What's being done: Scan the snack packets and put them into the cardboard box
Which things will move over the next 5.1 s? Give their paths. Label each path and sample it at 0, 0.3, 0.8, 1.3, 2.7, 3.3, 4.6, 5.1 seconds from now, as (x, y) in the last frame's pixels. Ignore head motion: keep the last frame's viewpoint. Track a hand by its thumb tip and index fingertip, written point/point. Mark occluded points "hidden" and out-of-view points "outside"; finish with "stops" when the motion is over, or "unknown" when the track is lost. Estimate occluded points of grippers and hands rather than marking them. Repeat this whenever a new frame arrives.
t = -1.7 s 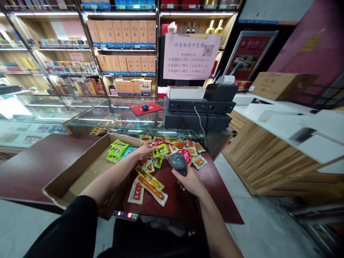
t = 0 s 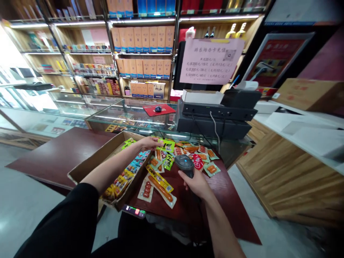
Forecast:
gray handheld barcode scanner: (185, 166) (175, 163) (163, 161) (169, 162) (224, 181) (186, 167) (184, 173) (179, 167)
green snack packet: (143, 147) (128, 144) (121, 157) stops
green snack packet: hidden hidden hidden hidden (204, 167) (166, 154) (170, 158) (141, 147)
right hand: (179, 171)/(183, 174) (169, 168)/(173, 171) (157, 166)/(162, 169) (163, 167)/(168, 169) (216, 184)/(219, 190) (179, 172)/(182, 176) (178, 179)/(181, 179) (172, 173)/(177, 176)

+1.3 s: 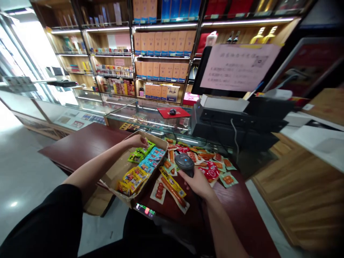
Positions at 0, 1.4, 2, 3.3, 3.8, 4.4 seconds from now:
gray handheld barcode scanner: (185, 166) (246, 194) (203, 174) (201, 179) (197, 173) (175, 165)
green snack packet: hidden (221, 177) (182, 158) (186, 162) (160, 148) (139, 152)
left hand: (148, 149)/(146, 147) (216, 178)/(219, 181) (186, 157)/(182, 157) (187, 163)/(183, 161) (158, 147)/(156, 145) (138, 152)/(135, 151)
right hand: (180, 170)/(184, 173) (237, 196)/(239, 203) (196, 178)/(199, 182) (194, 185)/(197, 185) (189, 178)/(193, 182) (169, 170)/(174, 173)

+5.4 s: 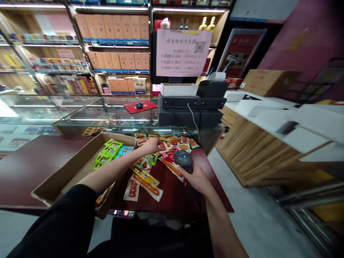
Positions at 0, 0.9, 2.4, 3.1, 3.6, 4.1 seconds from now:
gray handheld barcode scanner: (184, 162) (180, 163) (173, 163) (156, 160) (143, 162) (155, 159)
yellow snack packet: hidden hidden (156, 150) (111, 160) (97, 181) (99, 180)
right hand: (178, 167)/(181, 170) (174, 169)/(177, 171) (167, 169)/(170, 171) (150, 166)/(155, 169) (137, 169)/(144, 170) (149, 167)/(155, 169)

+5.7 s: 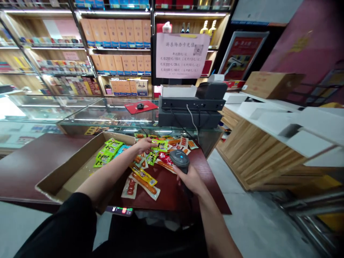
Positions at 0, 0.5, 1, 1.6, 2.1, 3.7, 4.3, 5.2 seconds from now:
gray handheld barcode scanner: (181, 162) (169, 161) (169, 162) (168, 162) (151, 156) (191, 163) (181, 162) (165, 160)
green snack packet: (160, 145) (153, 147) (154, 147) (153, 145) (116, 139) (111, 146) stops
green snack packet: hidden hidden hidden hidden hidden hidden (160, 141) (153, 145)
left hand: (161, 145)/(157, 146) (154, 146)/(148, 146) (155, 146)/(149, 146) (154, 144)/(149, 144) (118, 137)/(116, 137) (165, 144)/(167, 138) (159, 143)/(157, 140) (153, 146)/(150, 143)
right hand: (173, 167)/(176, 170) (163, 166)/(166, 170) (162, 167)/(167, 173) (161, 167)/(165, 170) (145, 162)/(149, 165) (183, 167)/(186, 170) (174, 167)/(177, 170) (159, 165)/(163, 168)

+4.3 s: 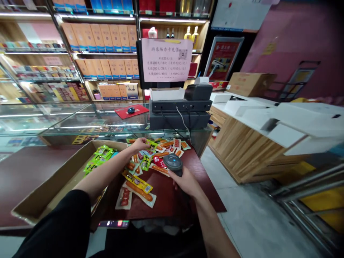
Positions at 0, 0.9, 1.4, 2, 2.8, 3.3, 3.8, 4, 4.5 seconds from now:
gray handheld barcode scanner: (174, 166) (159, 165) (159, 165) (159, 166) (154, 164) (134, 164) (135, 164) (147, 163) (186, 164)
green snack packet: (153, 145) (146, 150) (146, 151) (146, 152) (132, 145) (96, 157) (98, 160) stops
left hand: (151, 147)/(149, 144) (146, 151)/(143, 148) (146, 152)/(142, 149) (146, 152)/(143, 150) (131, 147)/(128, 144) (97, 157)/(93, 156) (101, 153)/(98, 151) (122, 150)/(120, 148) (166, 147)/(164, 144)
right hand: (168, 171)/(171, 173) (153, 171)/(157, 174) (153, 171)/(157, 174) (153, 172)/(157, 174) (147, 169)/(152, 173) (128, 171)/(134, 172) (129, 171)/(135, 172) (141, 170)/(146, 172) (180, 168)/(182, 170)

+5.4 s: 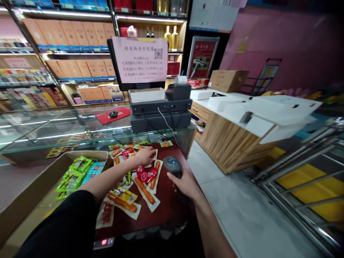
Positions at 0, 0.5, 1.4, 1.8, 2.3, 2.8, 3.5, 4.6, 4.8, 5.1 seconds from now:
gray handheld barcode scanner: (174, 168) (150, 170) (139, 173) (140, 173) (138, 173) (118, 176) (124, 175) (177, 153) (167, 157) (146, 167)
yellow snack packet: hidden (134, 155) (122, 164) (122, 165) (120, 162) (66, 193) (61, 212) hidden hidden hidden
green snack packet: hidden hidden hidden hidden hidden hidden hidden (158, 144) (142, 149) (122, 156)
left hand: (153, 161)/(156, 156) (131, 152)/(129, 153) (123, 166)/(123, 162) (124, 163)/(120, 162) (122, 161)/(121, 160) (69, 187)/(69, 186) (96, 175)/(96, 173) (157, 149)/(158, 145) (145, 151)/(144, 148) (124, 156)/(124, 154)
right hand: (168, 173)/(172, 176) (144, 176)/(148, 177) (132, 181)/(137, 181) (133, 181)/(138, 182) (132, 182)/(136, 180) (112, 186)/(119, 185) (117, 184)/(124, 184) (172, 157)/(176, 160) (162, 163)/(165, 164) (140, 175)/(144, 175)

